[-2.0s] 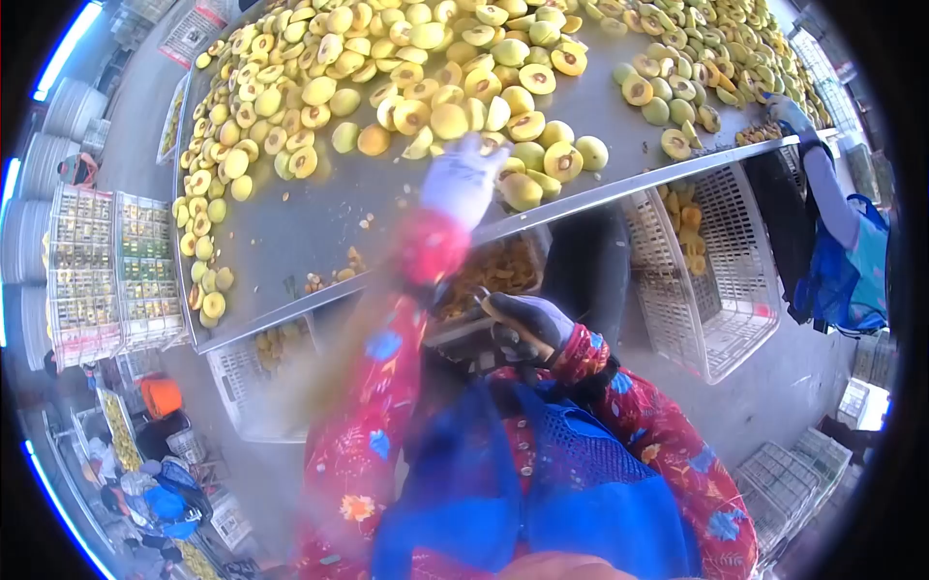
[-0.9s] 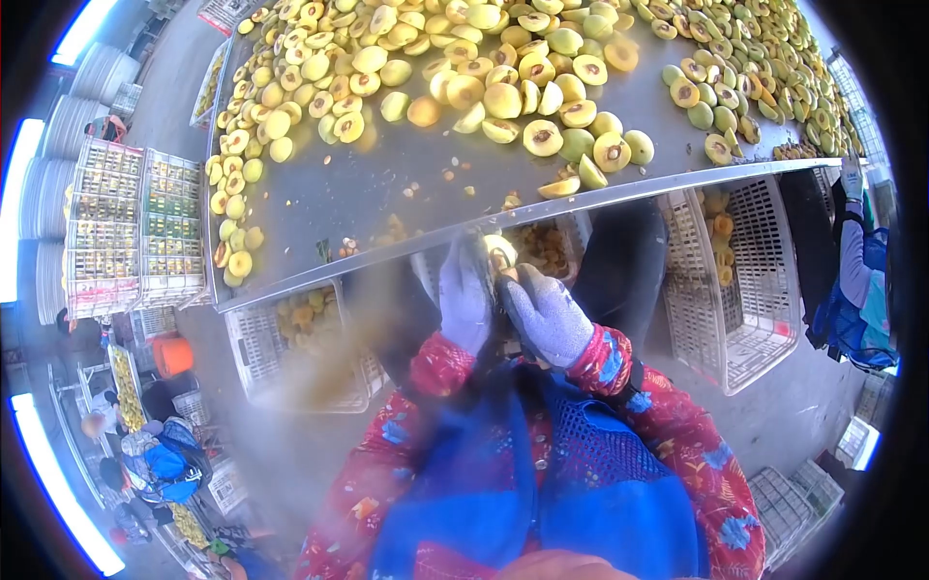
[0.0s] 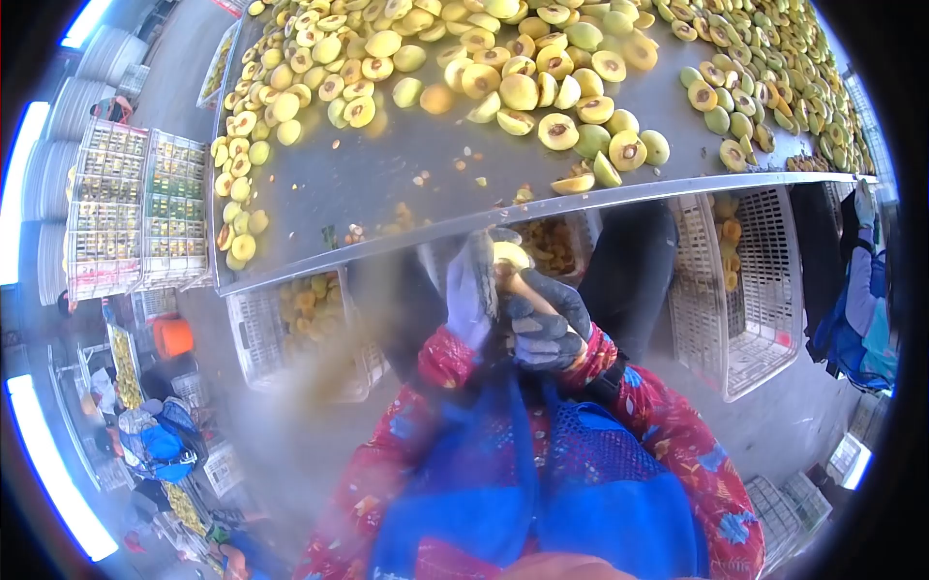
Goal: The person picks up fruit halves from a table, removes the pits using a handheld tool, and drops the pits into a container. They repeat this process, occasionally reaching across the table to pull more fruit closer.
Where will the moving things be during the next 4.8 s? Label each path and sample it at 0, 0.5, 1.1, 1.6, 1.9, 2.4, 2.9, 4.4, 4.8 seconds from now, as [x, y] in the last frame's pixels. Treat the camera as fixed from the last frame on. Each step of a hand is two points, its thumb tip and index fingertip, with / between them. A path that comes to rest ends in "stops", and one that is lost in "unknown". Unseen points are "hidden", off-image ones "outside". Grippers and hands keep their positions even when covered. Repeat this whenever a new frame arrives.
wooden-handled pitting tool: [523, 290] [524, 283] [557, 244] [513, 266] [509, 274] [526, 300] [526, 286] [519, 312] [519, 289]
yellow peach half: [485, 107] [485, 107] [481, 153] [496, 246] [499, 247] [514, 260] [364, 286] hidden hidden
yellow peach half: [515, 122] [515, 122] [515, 122] [515, 122] [515, 122] [515, 122] [515, 122] [506, 263] [377, 281]
left hand: [480, 240]/[508, 240] [347, 221]/[337, 203] [485, 153]/[481, 146] [476, 233]/[484, 225] [473, 246]/[479, 231] [492, 251]/[514, 245] [351, 284]/[353, 277] [478, 248]/[492, 240] [371, 275]/[359, 267]
right hand: [536, 270]/[516, 293] [524, 286]/[511, 284] [559, 256]/[555, 262] [510, 305]/[507, 279] [518, 281]/[513, 309] [534, 281]/[523, 303] [535, 268]/[504, 289] [513, 285]/[503, 323] [521, 308]/[519, 308]

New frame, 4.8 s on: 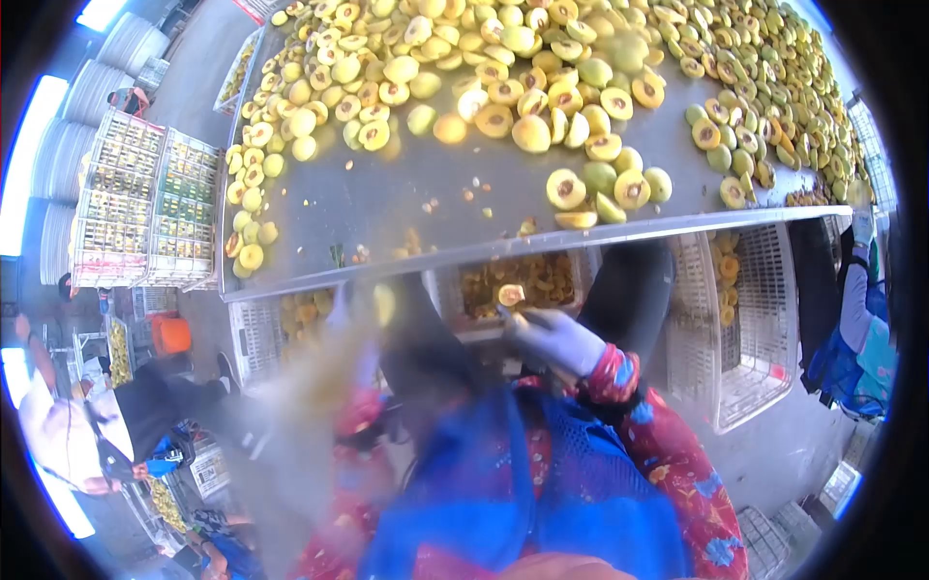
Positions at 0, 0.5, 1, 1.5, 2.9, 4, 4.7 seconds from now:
wooden-handled pitting tool: [518, 319] [672, 100] [534, 70] [545, 98] [494, 337] [505, 347] [499, 323]
heap of peach halves: [457, 72] [457, 72] [479, 123] [477, 175] [483, 166] stops
yellow peach half: hidden hidden hidden [385, 175] [467, 326] [463, 320] hidden
yellow peach half: hidden hidden hidden hidden [333, 232] [333, 232] [358, 223]
left hand: [377, 296]/[365, 288] [299, 134]/[302, 137] [420, 93]/[408, 80] [399, 192]/[391, 159] [472, 333]/[465, 302] [464, 316]/[457, 297] [360, 226]/[348, 212]
right hand: [519, 337]/[517, 337] [664, 99]/[667, 96] [529, 83]/[529, 65] [540, 121]/[529, 86] [491, 356]/[505, 343] [517, 327]/[507, 363] [504, 323]/[499, 346]

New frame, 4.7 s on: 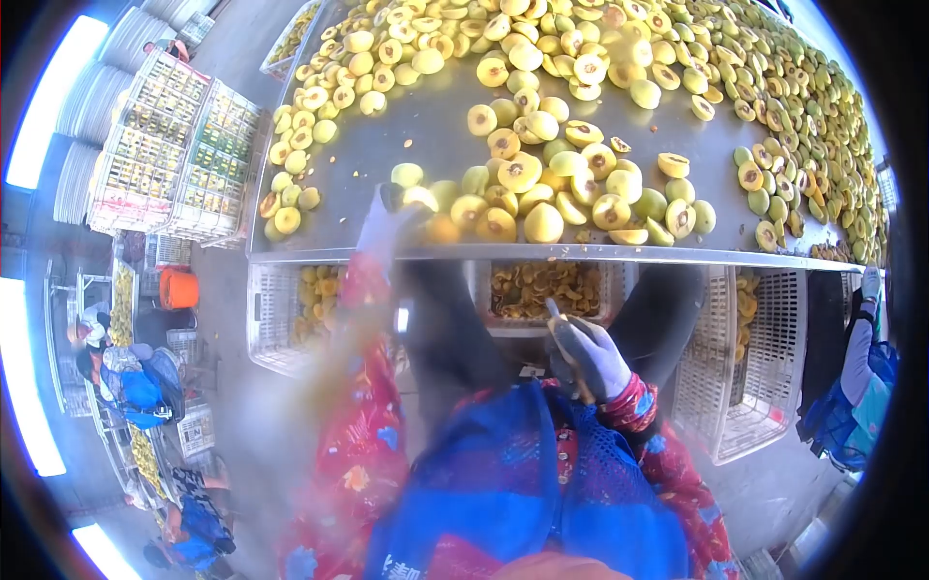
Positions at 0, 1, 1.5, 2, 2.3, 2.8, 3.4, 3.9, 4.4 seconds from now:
wooden-handled pitting tool: [557, 322] [540, 319] [543, 326] [550, 322] [551, 323] [554, 320] [551, 327] [559, 358] [552, 327]
yellow peach half: [418, 202] [532, 299] [541, 306] [536, 288] [545, 303] [553, 305] [553, 305] [563, 314] [543, 310]
left hand: [417, 206]/[404, 190] [506, 292]/[507, 273] [525, 294]/[525, 287] [554, 335]/[537, 274] [534, 288]/[544, 274] [550, 292]/[555, 270] [532, 300]/[532, 284] [552, 297]/[561, 296] [538, 292]/[547, 292]
right hand: [564, 323]/[553, 345] [536, 331]/[544, 330] [536, 343]/[537, 354] [546, 333]/[548, 331] [545, 333]/[549, 332] [549, 328]/[545, 338] [545, 332]/[540, 345] [553, 331]/[539, 355] [538, 345]/[544, 335]

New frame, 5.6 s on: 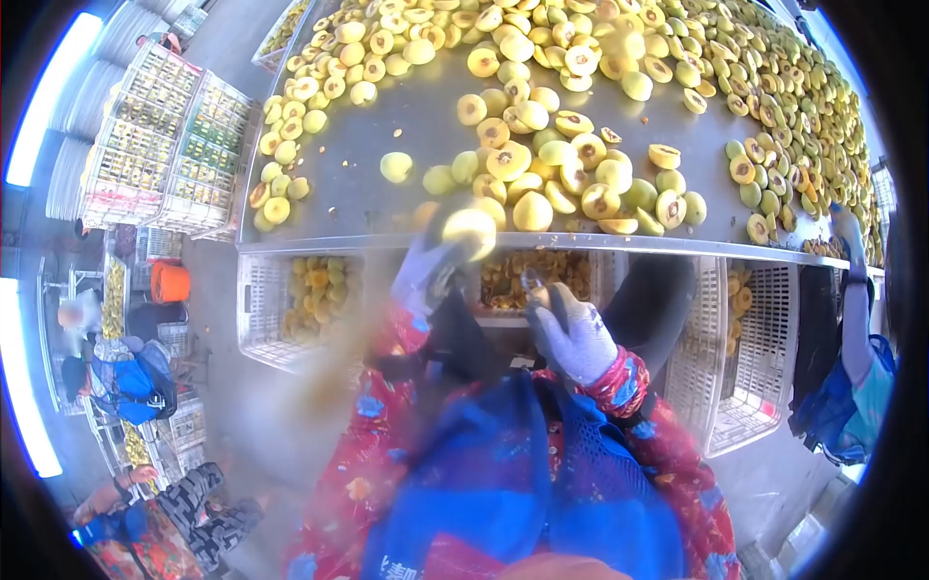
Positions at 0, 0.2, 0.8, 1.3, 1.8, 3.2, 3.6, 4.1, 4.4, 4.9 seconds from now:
wooden-handled pitting tool: [539, 294] [527, 296] [533, 309] [557, 319] [569, 300] [529, 307] [542, 335] [544, 325] [544, 314] [540, 322]
yellow peach half: [469, 233] [499, 271] [529, 288] [552, 284] [415, 270] hidden hidden hidden hidden hidden
orange-yellow peach half: [432, 217] [432, 217] [432, 217] [432, 217] [432, 217] [515, 291] [524, 291] [527, 293] [526, 283] [523, 285]
left hand: [466, 234]/[457, 208] [474, 251]/[496, 251] [508, 273]/[514, 264] [551, 287]/[556, 264] [404, 256]/[401, 251] [495, 264]/[513, 270] [515, 281]/[523, 272] [529, 294]/[529, 283] [513, 264]/[527, 271] [515, 271]/[518, 272]
right hand: [536, 314]/[539, 300] [521, 317]/[534, 301] [529, 315]/[522, 338] [563, 300]/[552, 325] [579, 280]/[557, 287] [523, 325]/[537, 317] [539, 315]/[535, 339] [546, 309]/[541, 336] [549, 297]/[544, 324] [545, 300]/[535, 326]

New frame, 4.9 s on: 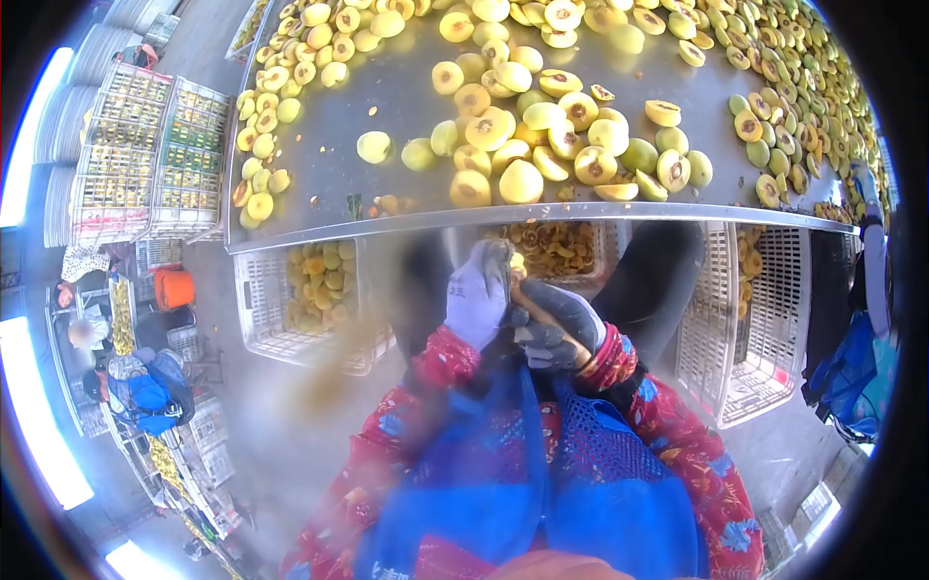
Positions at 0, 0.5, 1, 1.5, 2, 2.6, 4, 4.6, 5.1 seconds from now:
wooden-handled pitting tool: [533, 307] [546, 285] [548, 297] [512, 273] [526, 299] [553, 277] [516, 291] [520, 292] [532, 329]
orange-yellow peach half: [515, 264] [398, 277] hidden hidden hidden hidden hidden hidden hidden
yellow peach half: [470, 188] [470, 188] [470, 170] [498, 255] [510, 267] [373, 276] hidden hidden hidden
green-yellow peach half: [420, 154] [420, 154] [420, 154] [420, 154] [420, 154] [420, 154] [502, 270] [511, 266] [518, 270]
left hand: [502, 252]/[507, 251] [383, 265]/[374, 265] [479, 186]/[462, 160] [484, 252]/[481, 220] [497, 259]/[499, 244] [366, 269]/[345, 261] [469, 250]/[496, 239] [484, 258]/[495, 241] [499, 259]/[510, 242]
right hand: [537, 282]/[527, 313] [555, 263]/[527, 273] [553, 285]/[530, 305] [505, 299]/[519, 282] [536, 277]/[527, 316] [574, 267]/[538, 285] [510, 311]/[521, 303] [516, 315]/[511, 302] [521, 297]/[514, 321]

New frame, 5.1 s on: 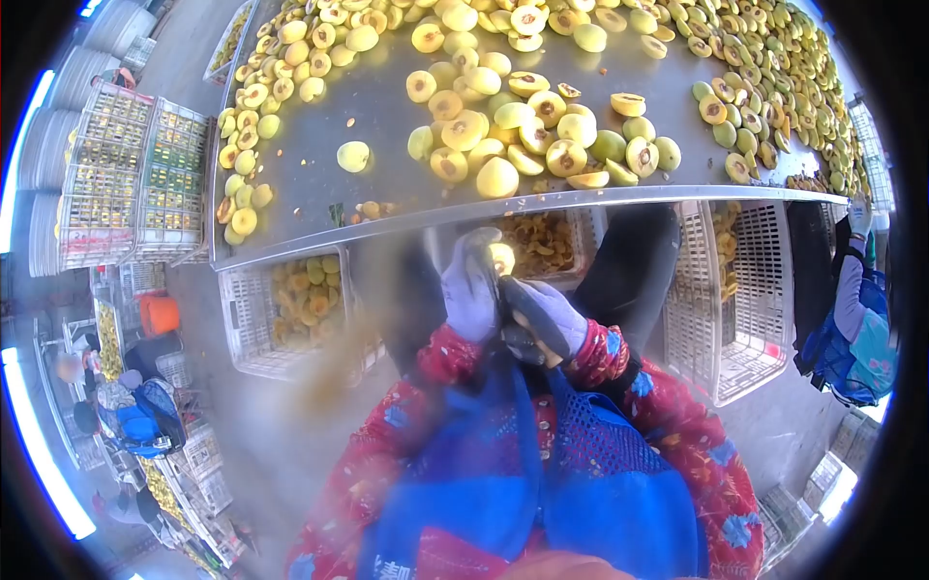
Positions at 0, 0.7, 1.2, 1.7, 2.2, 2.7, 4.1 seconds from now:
wooden-handled pitting tool: [518, 313] [533, 267] [534, 278] [511, 263] [503, 277] [509, 274] [524, 282]
green-yellow peach half: [499, 260] [389, 260] hidden hidden hidden hidden hidden
pale green peach half: [353, 155] [353, 155] [359, 154] [468, 243] [494, 258] [502, 253] [511, 268]
left hand: [481, 247]/[490, 233] [361, 248]/[356, 243] [374, 156]/[344, 143] [436, 220]/[458, 214] [473, 251]/[484, 242] [477, 245]/[492, 232] [503, 242]/[517, 250]
right hand: [504, 283]/[500, 307] [543, 246]/[520, 264] [540, 260]/[522, 273] [510, 277]/[514, 270] [498, 293]/[497, 306] [503, 293]/[504, 294] [507, 295]/[514, 292]

